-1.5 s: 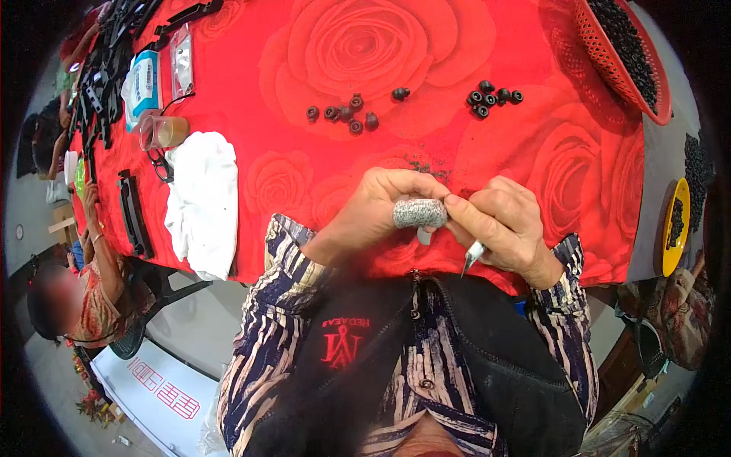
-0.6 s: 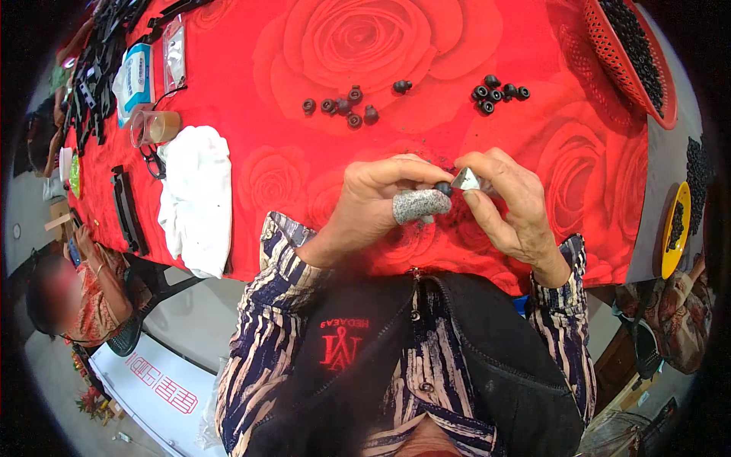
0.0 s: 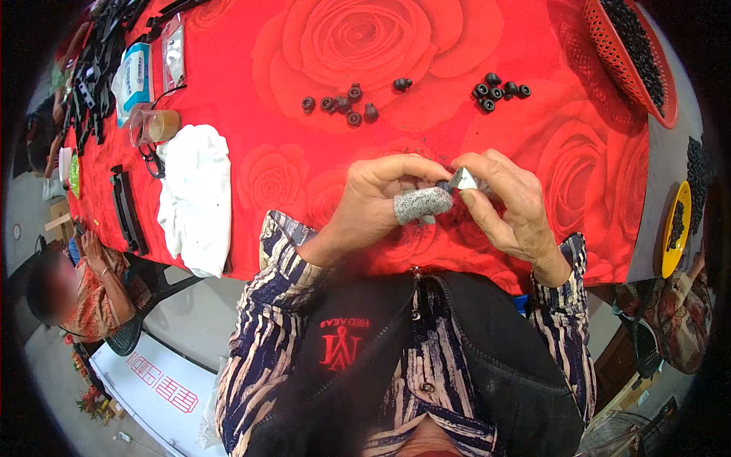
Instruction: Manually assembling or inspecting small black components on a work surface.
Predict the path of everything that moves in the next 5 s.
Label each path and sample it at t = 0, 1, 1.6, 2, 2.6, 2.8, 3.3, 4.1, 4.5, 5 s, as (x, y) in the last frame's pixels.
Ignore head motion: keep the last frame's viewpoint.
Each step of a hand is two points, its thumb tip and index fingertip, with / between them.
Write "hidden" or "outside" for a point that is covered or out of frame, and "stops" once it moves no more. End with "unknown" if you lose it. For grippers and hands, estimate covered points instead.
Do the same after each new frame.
small metal trimming knife: (463, 181) (460, 178) (463, 178) (461, 177) (459, 183) (465, 182) (463, 212) (462, 210) (522, 108) (498, 180)
small black round knob: (443, 186) (444, 183) hidden hidden hidden (444, 180) (440, 180) (433, 179) (412, 157) (385, 130)
small black round knob: (524, 91) (524, 91) (524, 91) (524, 91) (524, 91) (524, 91) (524, 91) (524, 91) (507, 118) (477, 163)
left hand: (439, 202)/(448, 176) (436, 197)/(445, 176) (447, 200)/(453, 176) (445, 199)/(451, 175) (443, 202)/(447, 177) (438, 194)/(442, 168) (438, 192)/(446, 178) (427, 191)/(431, 175) (368, 126)/(363, 108) (431, 170)/(424, 147)
right hand: (467, 193)/(462, 166) (467, 190)/(460, 166) (469, 186)/(464, 169) (468, 186)/(462, 168) (463, 193)/(458, 177) (464, 192)/(458, 172) (464, 210)/(450, 175) (460, 206)/(457, 175) (521, 111)/(527, 87) (470, 164)/(487, 153)

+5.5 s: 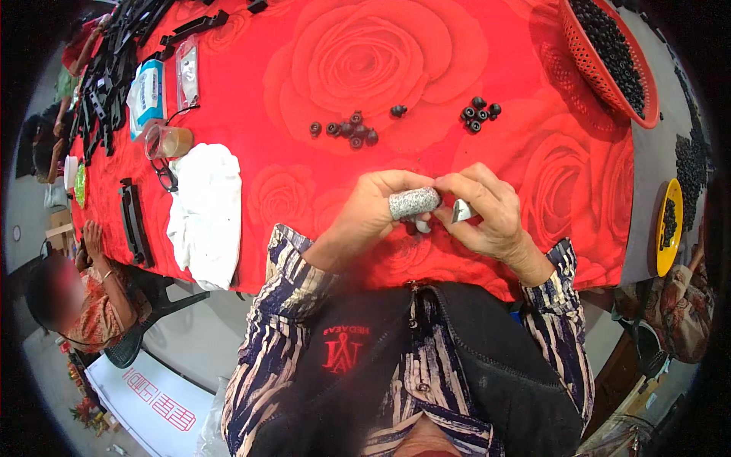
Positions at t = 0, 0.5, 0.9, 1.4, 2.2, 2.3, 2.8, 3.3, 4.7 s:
small metal trimming knife: (461, 210) (461, 224) (462, 233) (466, 229) (470, 242) (472, 241) (469, 195) (456, 194) (457, 192)
small black round knob: hidden hidden hidden (447, 222) (438, 212) (437, 211) (431, 204) stops
left hand: (423, 194)/(434, 187) (429, 206)/(437, 205) (436, 217)/(440, 218) (432, 225)/(437, 226) (434, 232)/(439, 230) (434, 225)/(441, 223) (431, 221)/(435, 195) stops
right hand: (445, 209)/(443, 183) (442, 224)/(443, 196) (446, 232)/(440, 203) (445, 236)/(438, 211) (449, 239)/(440, 221) (449, 235)/(443, 217) (468, 210)/(461, 176) (459, 206)/(454, 179) (460, 203)/(455, 179)

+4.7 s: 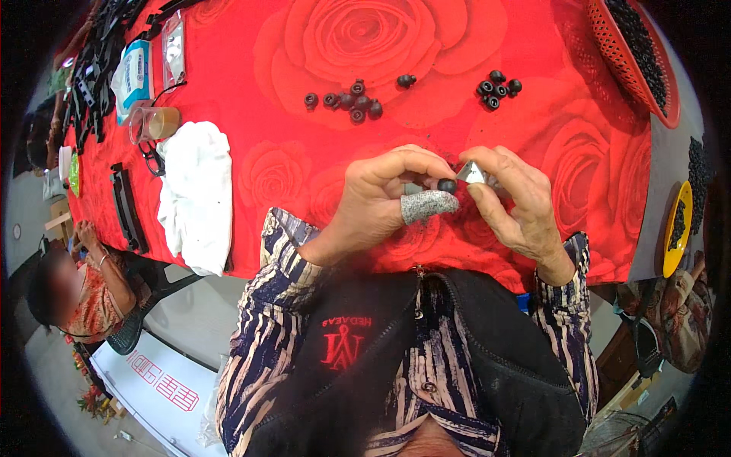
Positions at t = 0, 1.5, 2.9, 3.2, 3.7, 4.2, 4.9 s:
small metal trimming knife: (472, 174) (463, 203) hidden (469, 177) (465, 180) (481, 173) (461, 207)
left hand: (447, 209)/(451, 176) (434, 187)/(445, 181) (447, 205)/(448, 173) (439, 198)/(449, 171) (444, 198)/(447, 170) (449, 206)/(448, 172) (439, 184)/(443, 175)
right hand: (475, 187)/(470, 159) (457, 208)/(456, 179) unknown

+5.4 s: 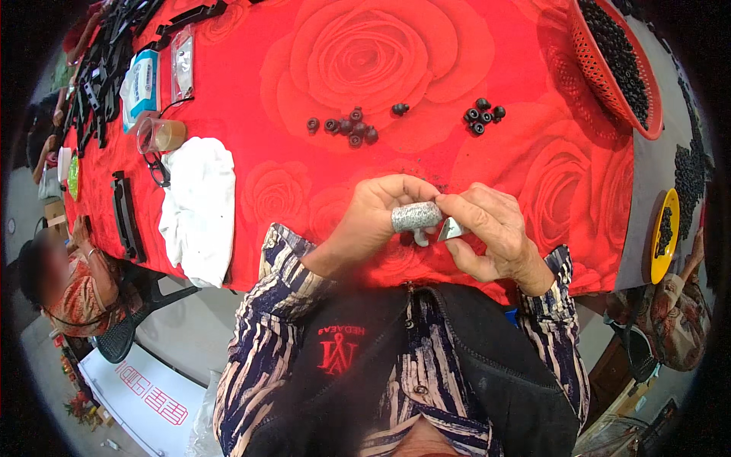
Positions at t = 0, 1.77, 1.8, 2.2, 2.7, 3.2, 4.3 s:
small metal trimming knife: (451, 230) (451, 205) (451, 204) (462, 205) (451, 225) (458, 199) (483, 198)
small black round knob: hidden (432, 207) (432, 206) (435, 207) hidden hidden (335, 102)
small black round knob: (400, 109) (400, 109) (400, 109) (400, 109) (400, 109) (400, 109) (448, 173)
left hand: (427, 205)/(434, 196) (435, 221)/(438, 200) (435, 221)/(438, 200) (432, 215)/(437, 199) (429, 204)/(436, 200) (349, 127)/(334, 123) (439, 175)/(442, 164)
right hand: (456, 230)/(444, 196) (457, 215)/(451, 194) (457, 215)/(450, 194) (459, 223)/(453, 195) (448, 227)/(440, 199) (454, 207)/(451, 181) (464, 198)/(477, 170)

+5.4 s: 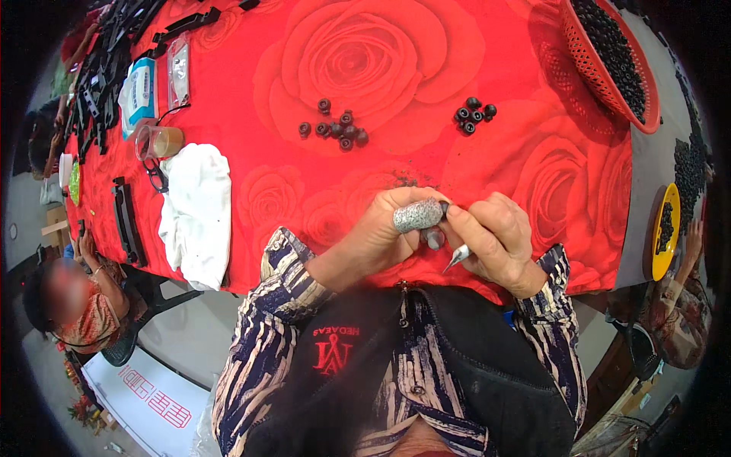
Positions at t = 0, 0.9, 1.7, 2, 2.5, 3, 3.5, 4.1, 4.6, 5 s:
small metal trimming knife: (459, 255) (456, 212) (457, 199) (464, 186) (474, 176) (466, 185) (443, 194) (436, 195) (529, 143) (524, 132)
left hand: (423, 206)/(440, 196) (360, 118)/(340, 97) (315, 189)/(310, 180) (293, 223)/(284, 217) (273, 271)/(267, 266) (303, 286)/(293, 285) unknown
right hand: (450, 224)/(457, 207) (439, 198)/(447, 187) (439, 191)/(439, 185) (444, 179)/(443, 174) (454, 167)/(454, 162) (449, 177)/(453, 172) (435, 197)/(438, 185) (434, 195)/(432, 182) (507, 127)/(503, 128) (505, 120)/(503, 121)

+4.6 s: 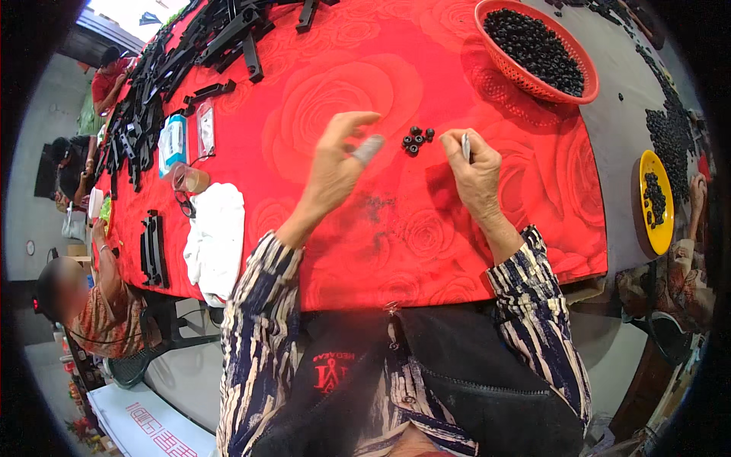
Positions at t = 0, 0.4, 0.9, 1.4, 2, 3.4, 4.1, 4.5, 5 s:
small metal trimming knife: (466, 146) (466, 142) (453, 154) (417, 210) (415, 231) (399, 207) stops
small black round knob: hidden hidden (359, 160) (388, 205) hidden (386, 215) stops
left hand: (378, 141)/(374, 119) (419, 153)/(419, 144) (360, 166)/(355, 146) (375, 197)/(380, 174) (384, 219)/(394, 220) (386, 229)/(387, 207) stops
right hand: (443, 139)/(441, 141) (446, 136)/(447, 138) (433, 149)/(436, 148) (397, 217)/(388, 192) (399, 233)/(385, 208) (404, 215)/(398, 198) (404, 213)/(402, 195) unknown

